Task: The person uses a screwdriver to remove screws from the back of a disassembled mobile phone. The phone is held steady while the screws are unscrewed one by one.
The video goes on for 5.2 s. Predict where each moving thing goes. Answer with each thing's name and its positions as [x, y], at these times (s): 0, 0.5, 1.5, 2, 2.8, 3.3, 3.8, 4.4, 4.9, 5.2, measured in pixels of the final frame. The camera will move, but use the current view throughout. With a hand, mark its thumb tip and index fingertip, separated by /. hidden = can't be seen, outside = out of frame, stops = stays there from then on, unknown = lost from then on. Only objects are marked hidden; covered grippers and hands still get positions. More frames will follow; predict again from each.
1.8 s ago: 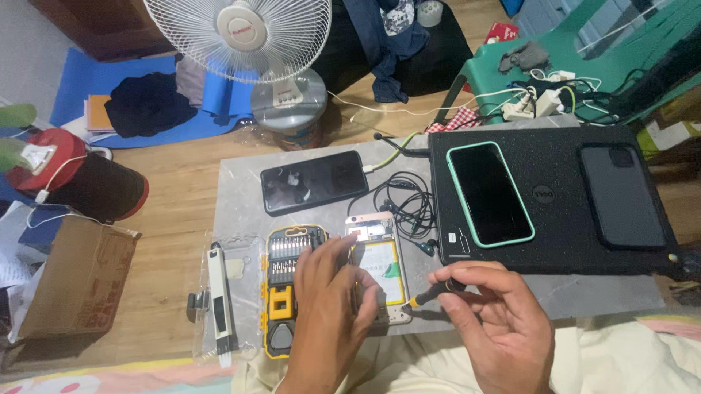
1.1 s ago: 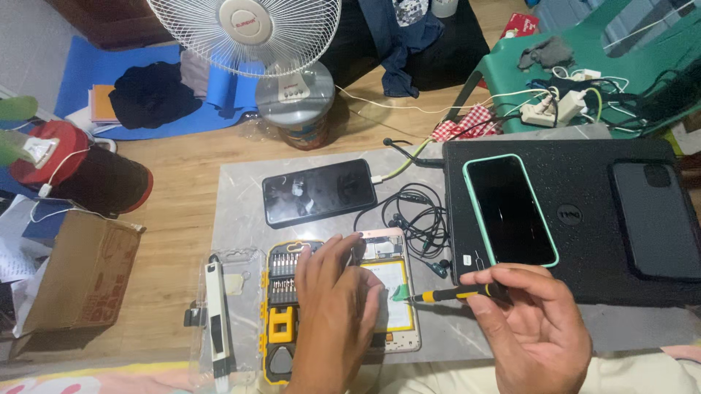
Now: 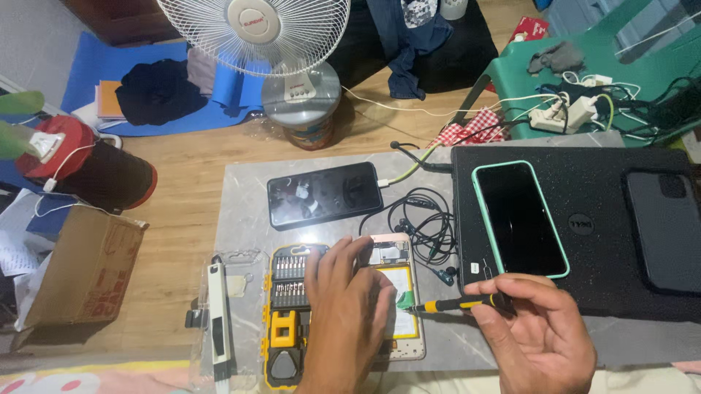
yellow and black screwdriver: [456, 303] [460, 301] [449, 297] [451, 299] [449, 310] [439, 314] [442, 304] [436, 319] [444, 334] [447, 329]
left hand: [387, 292]/[380, 280] [378, 293]/[376, 282] [378, 338]/[376, 323] [370, 323]/[365, 299] [386, 328]/[380, 309] [405, 335]/[396, 307] [408, 327]/[405, 306] [363, 345]/[355, 320] [360, 345]/[356, 327] [359, 345]/[357, 329]
right hand: [482, 310]/[503, 281] [487, 307]/[509, 278] [473, 308]/[501, 284] [475, 310]/[502, 290] [481, 315]/[511, 288] [463, 321]/[490, 289] [457, 309]/[478, 276] [458, 327]/[471, 297] [468, 344]/[470, 312] [475, 337]/[474, 305]

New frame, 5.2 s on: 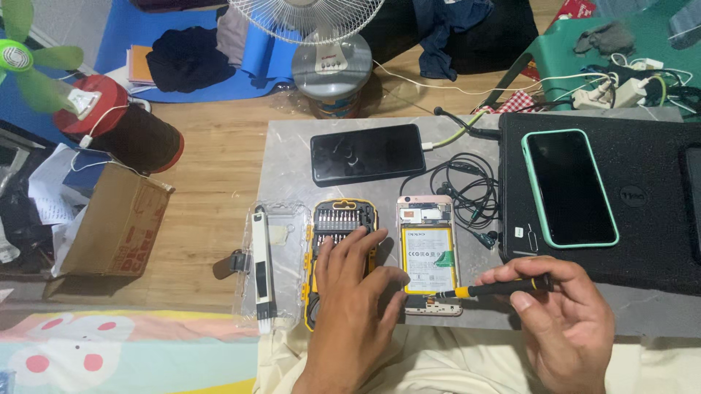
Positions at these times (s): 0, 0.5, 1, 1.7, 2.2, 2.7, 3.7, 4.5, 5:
yellow and black screwdriver: [489, 289] [486, 288] [485, 289] [481, 290] [481, 291] [481, 299] [475, 296] [482, 294] [482, 291]
left hand: [401, 298]/[400, 281] [400, 300]/[399, 283] [401, 298]/[402, 282] [414, 293]/[411, 287] [410, 299]/[409, 291] [409, 301]/[408, 290] [420, 301]/[414, 297] [415, 304]/[413, 298] [410, 310]/[411, 291]
right hand: [519, 297]/[519, 266] [518, 296]/[515, 264] [515, 297]/[513, 265] [508, 299]/[511, 272] [506, 300]/[508, 271] [503, 311]/[505, 279] [493, 308]/[502, 277] [501, 303]/[511, 276] [503, 301]/[513, 272]

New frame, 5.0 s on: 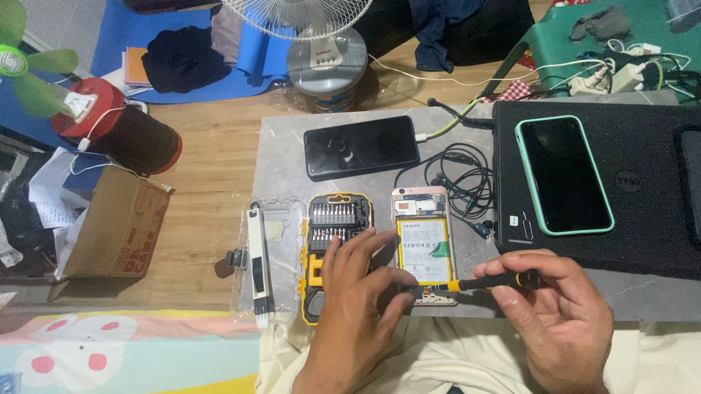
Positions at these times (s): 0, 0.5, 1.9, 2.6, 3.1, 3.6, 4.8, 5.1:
yellow and black screwdriver: [479, 282] [464, 293] [477, 286] [484, 282] [477, 286] [469, 288] stops
left hand: [407, 303]/[408, 284] [395, 292]/[394, 285] [405, 305]/[406, 293] [408, 305]/[404, 297] [402, 301]/[396, 293] stops
right hand: [501, 291]/[509, 262] [480, 306]/[488, 277] [500, 291]/[512, 267] [509, 287]/[519, 262] [502, 290]/[511, 265] [492, 294]/[499, 269] stops

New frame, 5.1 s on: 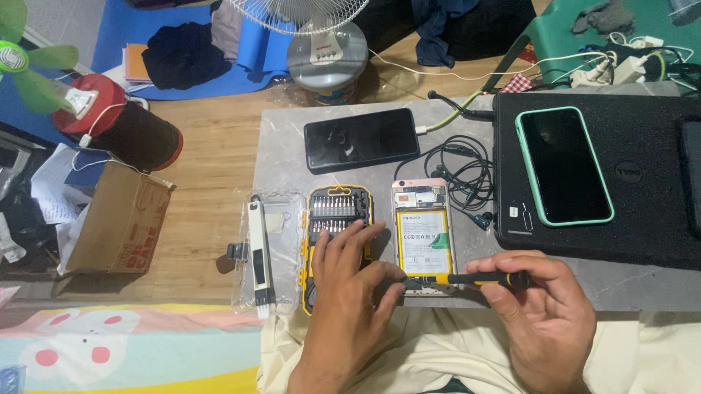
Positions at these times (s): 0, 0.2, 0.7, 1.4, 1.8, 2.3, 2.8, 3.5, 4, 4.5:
yellow and black screwdriver: [469, 279] [471, 276] [486, 276] [475, 281] [476, 281] [476, 282] [473, 287] [472, 284] [468, 286] [460, 284]
right hand: [489, 286]/[501, 263] [493, 283]/[506, 260] [507, 282]/[520, 258] [491, 292]/[505, 269] [492, 293]/[507, 269] [492, 293]/[507, 268] [489, 299]/[504, 275] [489, 295]/[503, 271] [484, 300]/[494, 276] [467, 299]/[472, 268]

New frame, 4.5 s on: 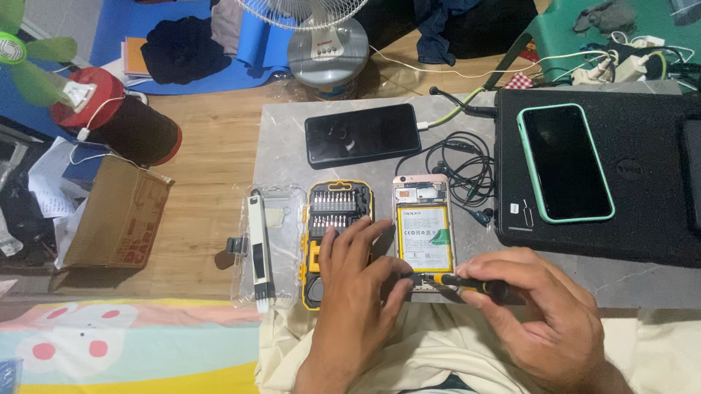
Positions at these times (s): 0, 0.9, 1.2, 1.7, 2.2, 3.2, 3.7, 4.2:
yellow and black screwdriver: [462, 282] [450, 260] [459, 258] [473, 260] [480, 265] [482, 268] stops
right hand: [469, 298]/[474, 266] [449, 276]/[445, 231] [463, 273]/[463, 227] [493, 273]/[496, 235] [517, 271]/[514, 234] [518, 273]/[517, 234] [519, 274]/[519, 237] [514, 283]/[514, 246]

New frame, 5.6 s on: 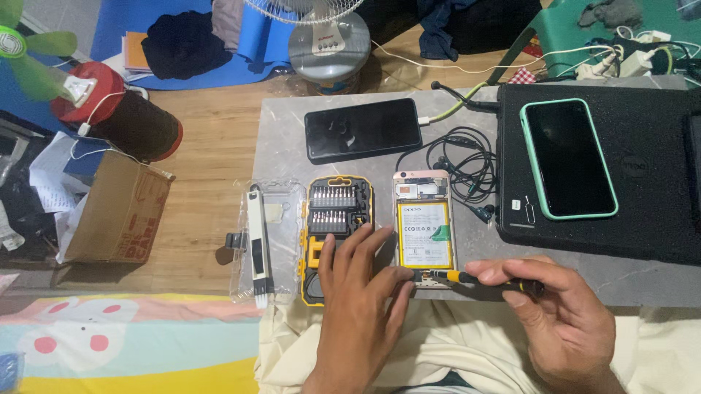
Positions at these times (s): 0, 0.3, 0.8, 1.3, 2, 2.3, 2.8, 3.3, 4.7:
yellow and black screwdriver: [482, 280] [480, 281] [486, 262] [486, 263] [478, 276] [477, 278] [478, 275] [483, 276] [467, 287]
right hand: [510, 294]/[507, 267] [505, 295]/[507, 264] [516, 264]/[521, 238] [516, 268]/[522, 243] [505, 286]/[511, 256] [502, 288]/[509, 258] [502, 285]/[510, 254] [508, 288]/[518, 255] [489, 300]/[503, 277]

